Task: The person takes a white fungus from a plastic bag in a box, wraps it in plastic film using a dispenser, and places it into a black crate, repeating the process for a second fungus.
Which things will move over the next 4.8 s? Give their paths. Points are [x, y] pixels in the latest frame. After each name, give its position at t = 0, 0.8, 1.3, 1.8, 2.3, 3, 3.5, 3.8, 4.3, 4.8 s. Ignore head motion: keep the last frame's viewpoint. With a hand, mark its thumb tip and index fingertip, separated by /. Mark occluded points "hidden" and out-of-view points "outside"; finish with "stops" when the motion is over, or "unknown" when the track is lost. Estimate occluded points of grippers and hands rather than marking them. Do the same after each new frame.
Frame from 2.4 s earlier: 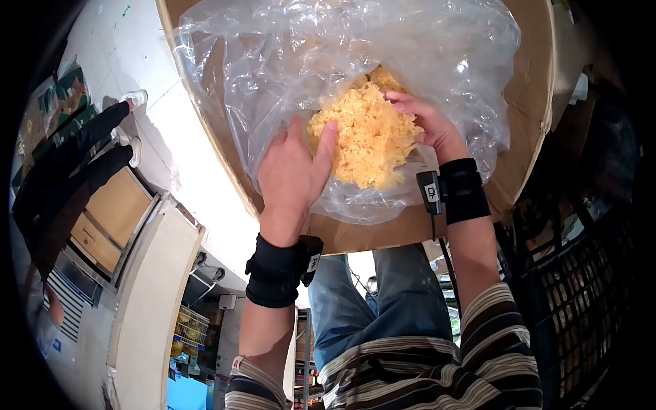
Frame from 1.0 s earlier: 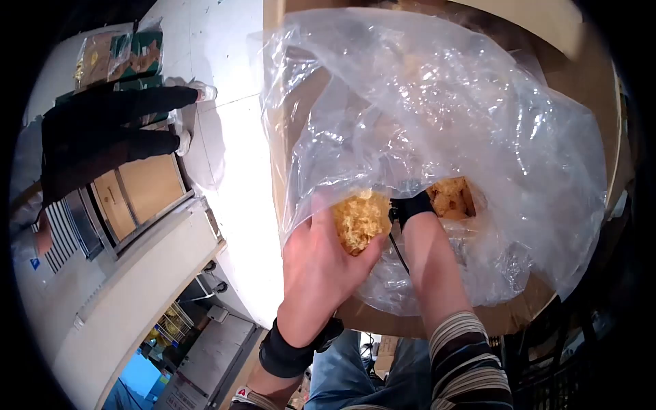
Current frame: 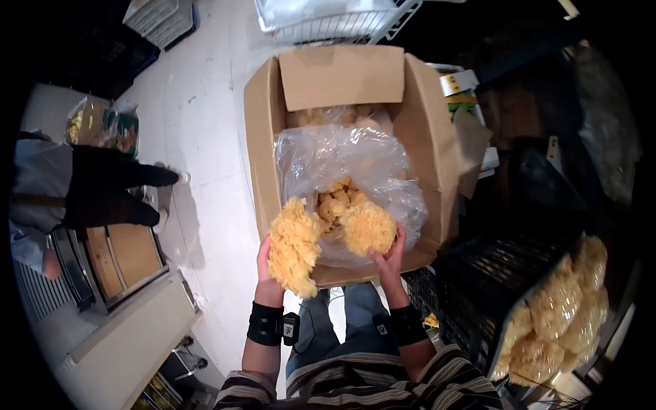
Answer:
large pale yellow fungus: [294, 247] [341, 329] [398, 387] outside outside [545, 362] [546, 358] stops
round pale yellow fungus: [368, 229] [421, 359] [422, 303] [454, 367] [502, 409] [542, 344] stops
left hand: [267, 232]/[292, 220] [367, 318]/[399, 297] [296, 286]/[389, 262] [394, 376]/[435, 335] outside/[492, 402] [551, 334]/[544, 331] [551, 334]/[543, 330] [551, 337]/[544, 328] [549, 337]/[543, 318] [548, 339]/[547, 322]
right hand: [374, 246]/[399, 220] [415, 406]/[498, 347] [433, 379]/[506, 303] outside/[526, 382] outside/[529, 403] [541, 356]/[550, 351] [541, 353]/[551, 348] [541, 352]/[549, 347] stops

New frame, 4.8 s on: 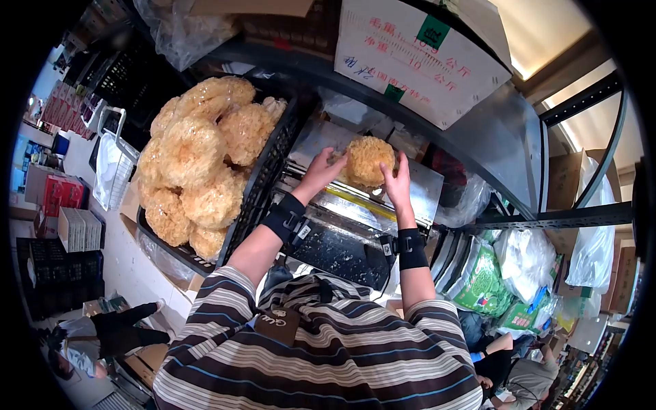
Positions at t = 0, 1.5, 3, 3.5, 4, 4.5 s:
clear plastic wrap film: [343, 213] [342, 218] [340, 231] [343, 229] stops
left hand: [348, 154]/[336, 147] [300, 192]/[304, 192] [298, 203]/[300, 213] [297, 204]/[300, 212] [307, 202]/[307, 212] [305, 198]/[305, 217]
right hand: [382, 162]/[404, 148] [382, 234]/[374, 244] [400, 251]/[398, 253] [407, 246]/[400, 243] [410, 242]/[397, 248] [412, 240]/[409, 261]

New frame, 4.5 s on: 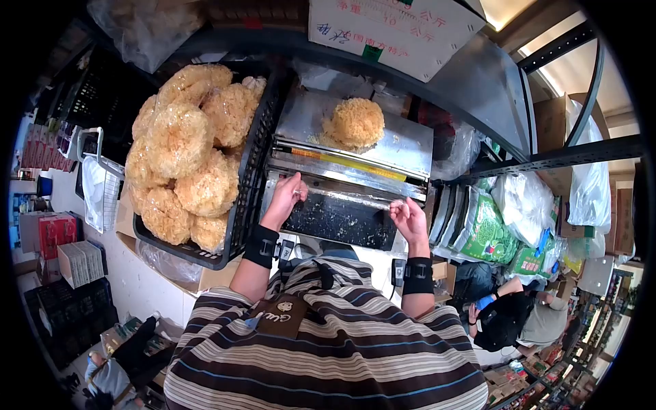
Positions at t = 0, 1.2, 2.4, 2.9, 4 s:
round pale yellow fungus: [358, 122] [358, 122] [361, 140] [365, 148] [363, 153]
clear plastic wrap film: [348, 193] [356, 135] [366, 141] [369, 140] [366, 147]
left hand: [300, 169]/[303, 187] [352, 88]/[350, 98] [357, 150]/[364, 107] [356, 160]/[372, 111] [356, 162]/[371, 119]
right hand: [414, 194]/[414, 215] [383, 105]/[377, 110] [384, 112]/[376, 108] [377, 107]/[375, 111] [374, 163]/[376, 115]

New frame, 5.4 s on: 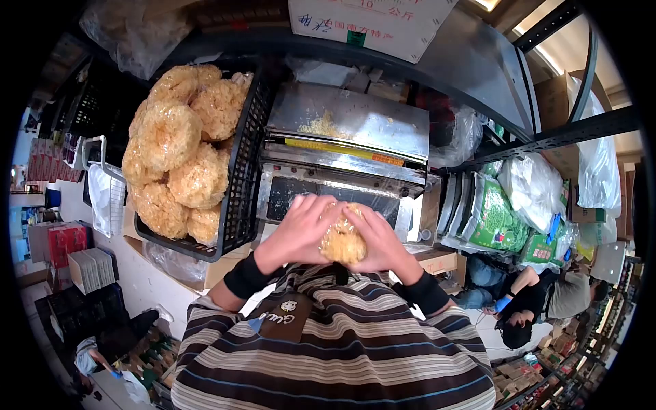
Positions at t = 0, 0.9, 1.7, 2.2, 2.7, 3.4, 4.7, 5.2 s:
round pale yellow fungus: [343, 238] [339, 201] [334, 202] [332, 210] [330, 207] [330, 205] [323, 209] [322, 213]
clear plastic wrap film: [343, 224] [324, 194] [333, 200] [331, 208] [327, 200] [333, 200] [330, 201] [330, 204]
left hand: [339, 255]/[348, 208] [324, 215]/[305, 219] [340, 210]/[325, 202] [332, 217]/[325, 207] [327, 215]/[329, 204] [326, 214]/[329, 205] [316, 211]/[323, 203] [314, 218]/[321, 208]
right hand: [354, 257]/[351, 206] [355, 208]/[349, 172] [355, 204]/[350, 174] [345, 213]/[349, 178] [343, 213]/[353, 182] [363, 193]/[364, 182] [366, 195]/[365, 188] [369, 191]/[366, 185]

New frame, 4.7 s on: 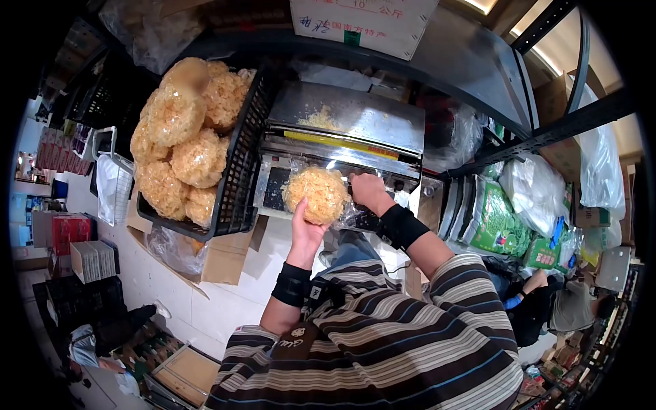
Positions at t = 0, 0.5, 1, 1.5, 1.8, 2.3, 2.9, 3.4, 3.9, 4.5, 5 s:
round pale yellow fungus: [316, 195] [315, 199] [314, 200] [314, 200] [313, 200] [311, 199] [308, 199] [306, 200] [299, 200] [302, 203] [282, 230]
clear plastic wrap film: [324, 190] [323, 192] [323, 193] [322, 193] [323, 192] [322, 193] [320, 193] [318, 195] [307, 195] [302, 198] [283, 221]
right hand: [360, 186]/[360, 180] [363, 180]/[360, 175] [366, 182]/[368, 176] [363, 186]/[365, 179] [366, 187]/[361, 179] [370, 191]/[374, 192] [363, 198]/[370, 193] [357, 207]/[371, 178] [374, 207]/[383, 177] [325, 188]/[324, 180] [313, 212]/[300, 206]

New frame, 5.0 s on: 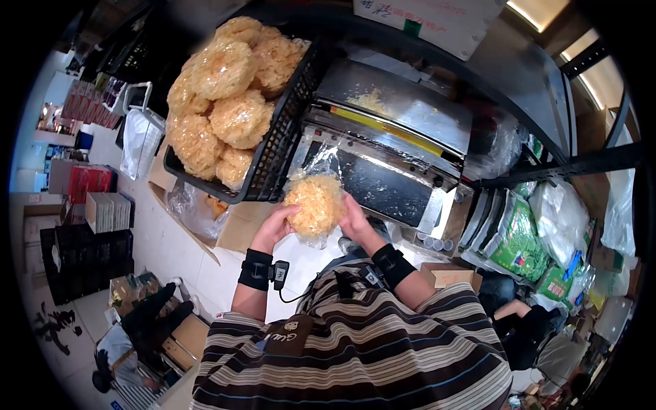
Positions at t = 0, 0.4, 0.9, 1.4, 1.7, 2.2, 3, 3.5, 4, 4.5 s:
round pale yellow fungus: [314, 205] [308, 216] [302, 251] [327, 211] [337, 190] [314, 190] [323, 208] [321, 208] [323, 207] [326, 206]
clear plastic wrap film: [317, 196] [308, 211] [301, 245] [329, 205] [347, 176] [325, 183] [332, 201] stops
left hand: [301, 203]/[309, 197] [296, 215]/[299, 202] [287, 255]/[294, 235] [319, 219]/[324, 187] [335, 201]/[334, 168] [313, 201]/[314, 163] [320, 222]/[317, 181] [326, 214]/[320, 184] [333, 207]/[343, 169] [332, 211]/[349, 172]
right hand: [349, 192]/[336, 184] [334, 185]/[317, 189] [318, 216]/[306, 221] [361, 170]/[342, 175] [381, 150]/[388, 141] [358, 164]/[359, 170] [354, 171]/[361, 185] [361, 176]/[371, 185] [363, 159]/[363, 173] [360, 163]/[362, 181]

